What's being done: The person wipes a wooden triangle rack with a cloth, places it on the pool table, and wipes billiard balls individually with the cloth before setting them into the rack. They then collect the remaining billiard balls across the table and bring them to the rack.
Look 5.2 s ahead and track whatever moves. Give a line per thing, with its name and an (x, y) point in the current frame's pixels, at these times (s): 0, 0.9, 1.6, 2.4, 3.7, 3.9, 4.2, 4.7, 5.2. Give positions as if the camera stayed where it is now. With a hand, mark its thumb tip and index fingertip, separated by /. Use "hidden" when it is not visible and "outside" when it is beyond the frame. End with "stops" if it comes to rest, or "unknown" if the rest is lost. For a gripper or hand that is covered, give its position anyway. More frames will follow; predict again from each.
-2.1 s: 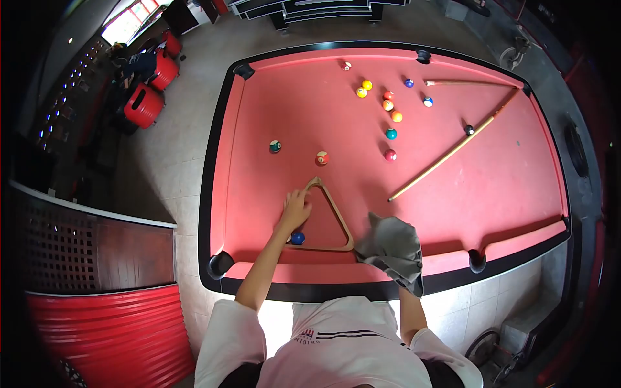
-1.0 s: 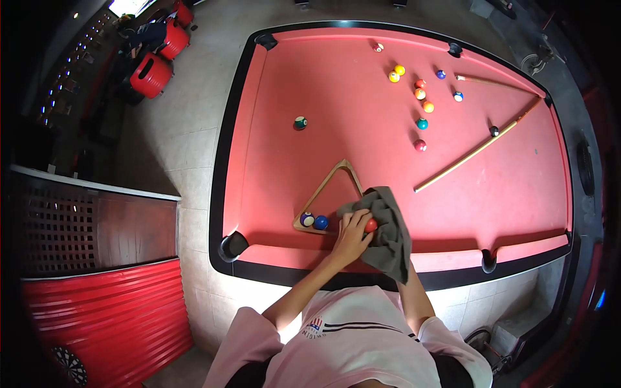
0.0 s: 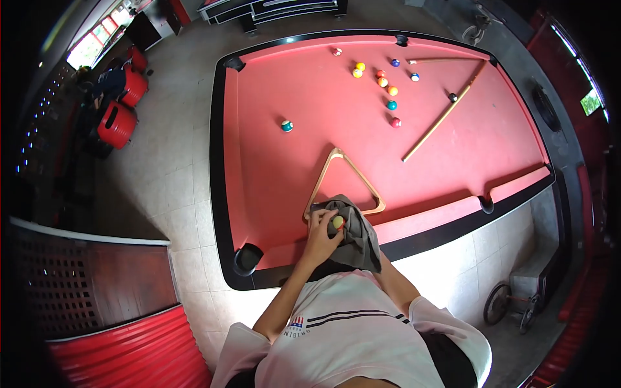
grey cloth: (355, 235) (346, 232) (359, 220) (341, 202) (343, 203) (348, 225) (357, 232) (373, 243) (399, 233)
red-orange striped billiard ball: (338, 223) hidden hidden (340, 211) (341, 215) (341, 215) (349, 218) (366, 218) (390, 212)
left hand: (342, 232)/(335, 211) (327, 219)/(337, 211) (323, 204)/(334, 197) (341, 220)/(339, 196) (340, 215)/(342, 205) (341, 216)/(338, 202) (350, 224)/(351, 209) (371, 224)/(372, 207) (397, 219)/(394, 201)
right hand: (341, 235)/(341, 215) (337, 231)/(332, 212) (386, 196)/(376, 191) (355, 199)/(338, 190) (350, 193)/(341, 201) (351, 197)/(339, 206) (352, 209)/(346, 214) (377, 211)/(366, 216) (397, 200)/(384, 206)

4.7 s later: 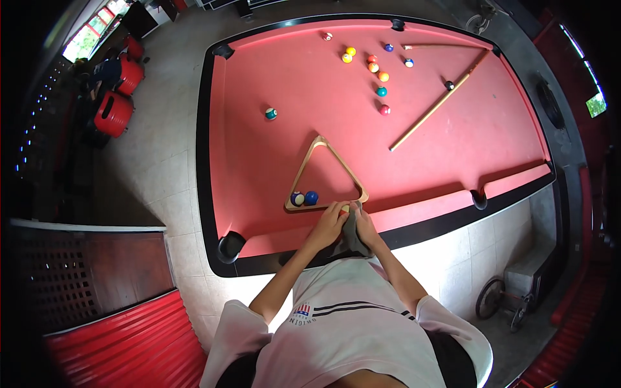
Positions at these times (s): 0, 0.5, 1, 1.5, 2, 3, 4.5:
grey cloth: (351, 236) (379, 226) (389, 210) (398, 190) (396, 100) (352, 205) (324, 238)
red-orange striped billiard ball: (344, 210) (370, 204) (327, 191) (325, 197) stops
solid maroon billiard ball: (385, 110) (385, 110) (385, 110) (385, 110) hidden hidden (317, 215)
left hand: (348, 217)/(350, 200) (376, 213)/(373, 194) (331, 199)/(329, 184) (325, 205)/(326, 189) (284, 183)/(284, 177) (313, 196)/(317, 191) (319, 230)/(315, 210)
right hand: (355, 204)/(345, 208) (378, 193)/(365, 198) (395, 185)/(382, 191) (410, 171)/(395, 175) (386, 105)/(394, 97) (360, 187)/(351, 189) (322, 209)/(313, 210)

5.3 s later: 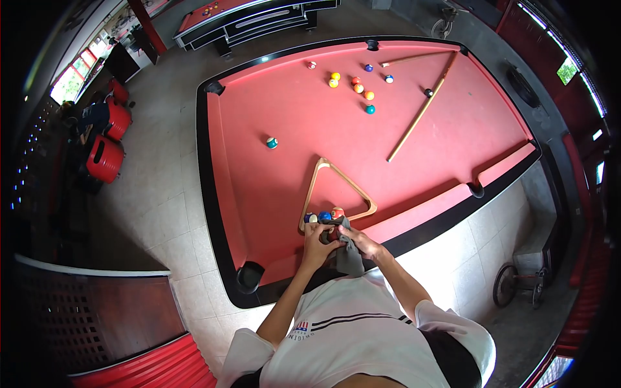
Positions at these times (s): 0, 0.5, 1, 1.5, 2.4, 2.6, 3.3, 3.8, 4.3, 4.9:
grey cloth: (349, 250) (347, 249) (348, 246) (344, 242) (349, 245) (347, 243) (351, 246) (351, 254) (369, 251) (386, 250)
solid maroon billiard ball: (333, 235) (330, 233) (333, 229) (334, 229) (341, 232) (341, 229) (339, 233) (350, 234) (359, 234) (354, 204)
left hand: (343, 242)/(331, 226) (339, 243)/(335, 225) (342, 239)/(337, 221) (342, 238)/(340, 218) (346, 242)/(345, 221) (347, 238)/(344, 218) (348, 240)/(344, 225) (347, 244)/(348, 225) (365, 242)/(359, 227) (358, 210)/(356, 197)
right hand: (342, 224)/(333, 228) (339, 227)/(331, 226) (343, 219)/(334, 225) (345, 211)/(330, 219) (349, 214)/(334, 219) (348, 211)/(333, 216) (342, 215)/(331, 222) (349, 220)/(335, 230) (367, 219)/(357, 230) (396, 236)/(387, 235)

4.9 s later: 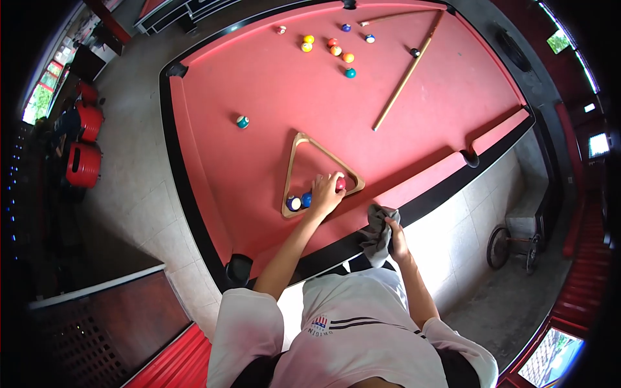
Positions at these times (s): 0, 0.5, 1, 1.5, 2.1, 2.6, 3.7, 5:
grey cloth: (378, 234) (419, 223) (415, 217) (372, 226) (368, 228) (384, 195) (384, 205) (359, 236)
green striped billiard ball: (243, 121) (243, 121) (243, 121) (242, 121) (292, 151) (378, 206) (383, 216) (350, 221)
left hand: (344, 191)/(341, 177) (340, 192)/(339, 180) (292, 168)/(291, 165) (247, 132)/(237, 117) (296, 157)/(294, 141) (384, 215)/(381, 199) (387, 221)/(382, 208) (353, 230)/(354, 214)
right hand: (388, 218)/(378, 216) (437, 212)/(421, 206) (433, 210)/(422, 203) (394, 219)/(384, 210) (370, 222)/(372, 206) (395, 197)/(374, 197) (393, 201)/(379, 203) (360, 206)/(350, 212)

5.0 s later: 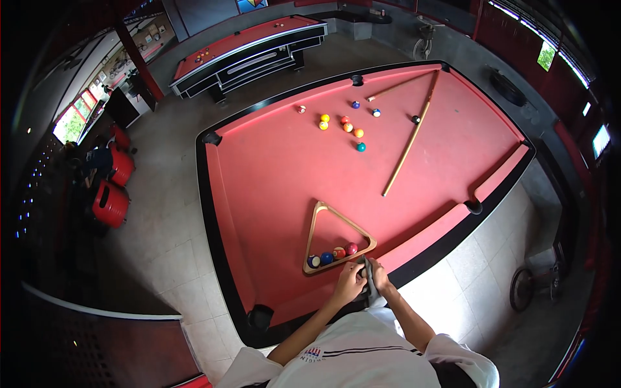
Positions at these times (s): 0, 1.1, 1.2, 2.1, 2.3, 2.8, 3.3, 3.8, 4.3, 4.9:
grey cloth: (371, 285) (370, 287) (369, 285) (372, 288) (368, 284) (369, 266) (373, 274) (391, 263) (423, 223) (425, 223)
green striped billiard ball: (363, 273) (364, 273) (362, 270) (367, 273) (366, 267) (365, 254) (363, 241) stops
solid green billiard ball: (361, 146) (361, 146) (361, 146) (361, 146) (361, 146) (361, 146) (361, 146) (361, 146) (361, 146) (376, 157)
left hand: (365, 279)/(365, 265) (367, 278)/(364, 266) (366, 276)/(362, 266) (366, 276)/(366, 265) (364, 271)/(364, 275) (362, 263)/(365, 279) (366, 241)/(361, 236) (363, 242)/(365, 236) (360, 173)/(359, 168) (377, 160)/(375, 152)
right hand: (371, 259)/(363, 265) (372, 262)/(360, 266) (374, 261)/(362, 264) (375, 262)/(363, 269) (371, 266)/(371, 262) (374, 268)/(376, 258) (387, 255)/(379, 262) (408, 243)/(393, 244) (438, 206)/(420, 203) (437, 214)/(423, 213)

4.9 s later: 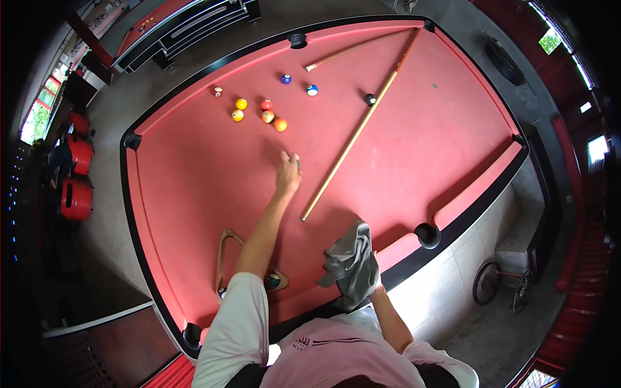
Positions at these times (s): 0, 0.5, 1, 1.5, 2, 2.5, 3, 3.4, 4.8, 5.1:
grey cloth: (351, 264) (320, 268) (256, 287) (234, 321) (222, 335) (243, 327) (235, 334) (245, 339) (240, 335) (235, 340)
solid green billiard ball: (296, 166) (315, 275) (259, 309) (226, 319) (235, 315) (242, 312) (239, 319) (236, 325) hidden (233, 321)
left hand: (298, 169)/(295, 158) (323, 278)/(315, 269) (260, 310)/(251, 300) (221, 316)/(219, 313) (223, 304)/(232, 304) (230, 305)/(240, 304) (228, 306)/(236, 306) (227, 319)/(234, 318) (224, 312)/(223, 305) (224, 316)/(229, 310)
right hand: (368, 257)/(352, 248) (335, 258)/(313, 258) (268, 288)/(249, 285) (231, 313)/(234, 308) (216, 334)/(217, 322) (232, 318)/(234, 310) (228, 328)/(231, 321) (232, 324)/(236, 318) (231, 315)/(231, 309) (226, 325)/(228, 317)

